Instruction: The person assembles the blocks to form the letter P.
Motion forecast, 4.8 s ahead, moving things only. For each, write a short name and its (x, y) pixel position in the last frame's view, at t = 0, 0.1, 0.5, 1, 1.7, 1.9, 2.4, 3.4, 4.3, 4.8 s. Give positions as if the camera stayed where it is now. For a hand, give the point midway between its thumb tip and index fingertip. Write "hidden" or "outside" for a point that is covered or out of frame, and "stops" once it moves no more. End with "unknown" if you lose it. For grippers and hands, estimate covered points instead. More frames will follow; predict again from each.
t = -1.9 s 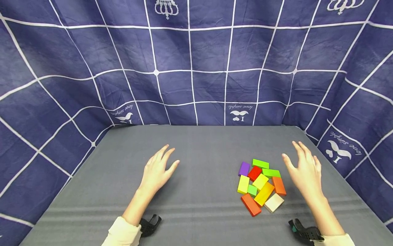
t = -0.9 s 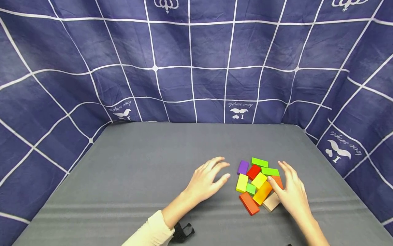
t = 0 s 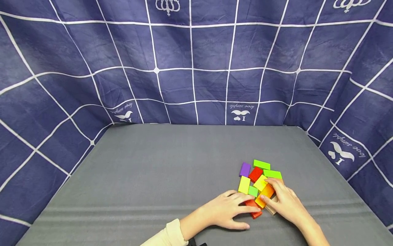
red-orange block: (254, 208) (253, 208) (251, 208) (248, 206) (247, 207) (246, 207) (226, 187) (204, 175) stops
long golden-yellow block: (265, 196) (265, 196) (264, 197) (263, 197) (265, 197) (266, 197) (266, 197) (252, 188) (209, 200) (206, 197)
left hand: (253, 221) (253, 226) (251, 225) (248, 222) (249, 216) (248, 214) (227, 193) (202, 180) stops
right hand: (262, 192) (262, 194) (261, 198) (260, 201) (261, 200) (261, 199) (261, 199) (246, 190) (202, 205) (201, 203)

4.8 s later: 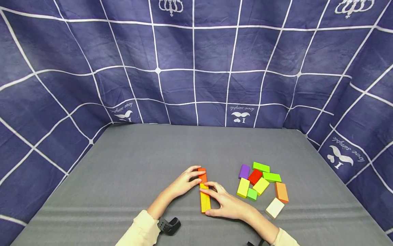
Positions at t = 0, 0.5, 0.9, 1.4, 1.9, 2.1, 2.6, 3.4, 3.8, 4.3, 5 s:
light yellow block: (243, 188) (243, 188) (243, 188) (243, 188) (243, 188) (243, 188) (230, 188) (216, 165) (207, 159) (202, 162) (203, 161)
right hand: (200, 204) (198, 204) (208, 192) (243, 169) (247, 192) (244, 197) (231, 196) (214, 170) (204, 165) (199, 168) (201, 168)

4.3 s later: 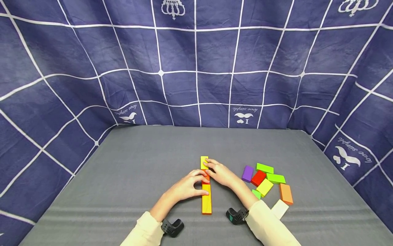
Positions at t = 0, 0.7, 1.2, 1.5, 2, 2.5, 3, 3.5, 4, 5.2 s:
red-orange block: (206, 178) (208, 177) (214, 178) (214, 178) (216, 181) stops
long golden-yellow block: (207, 200) (210, 199) (216, 200) (216, 201) (218, 204) stops
light yellow block: (204, 163) (206, 162) (212, 163) (212, 163) stops
purple block: (247, 174) (247, 174) (247, 174) (247, 174) (247, 174) (247, 174) (248, 173) (248, 173) (233, 170) (213, 153)
left hand: (206, 192) (210, 191) (216, 192) (216, 193) stops
right hand: (203, 169) (204, 169) (210, 170) (211, 170) (212, 173) (215, 166) (234, 164) (247, 180) (232, 180) (212, 161)

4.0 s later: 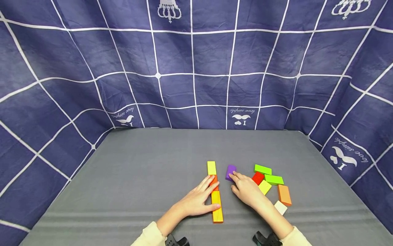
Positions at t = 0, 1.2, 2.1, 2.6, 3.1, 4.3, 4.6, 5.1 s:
purple block: (231, 172) (211, 155) stops
lime green block: (263, 169) (263, 169) (263, 169) (263, 169) (263, 169) (262, 169) (255, 167) (236, 160)
right hand: (230, 182) (210, 164) (210, 164) (210, 166) (210, 166) (259, 173) (251, 171) (232, 166)

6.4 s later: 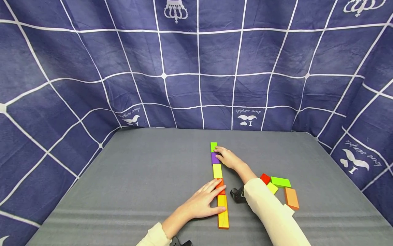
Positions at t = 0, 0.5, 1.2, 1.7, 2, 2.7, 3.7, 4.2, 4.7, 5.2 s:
red block: (265, 178) (265, 178) (265, 178) (265, 178) (265, 178) (261, 182) (232, 166) (229, 154) (227, 148) (226, 146)
left hand: (224, 200) (224, 200) (227, 208) (227, 205) (226, 202) unknown

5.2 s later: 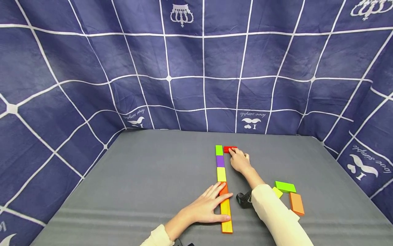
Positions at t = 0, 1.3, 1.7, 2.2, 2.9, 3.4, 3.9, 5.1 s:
light yellow block: (277, 193) (277, 193) (277, 193) (277, 193) (277, 193) (277, 193) (272, 198) (250, 182)
right hand: (229, 154) (228, 155) (227, 155) (226, 156) (233, 156) (256, 179) (266, 204) (248, 192)

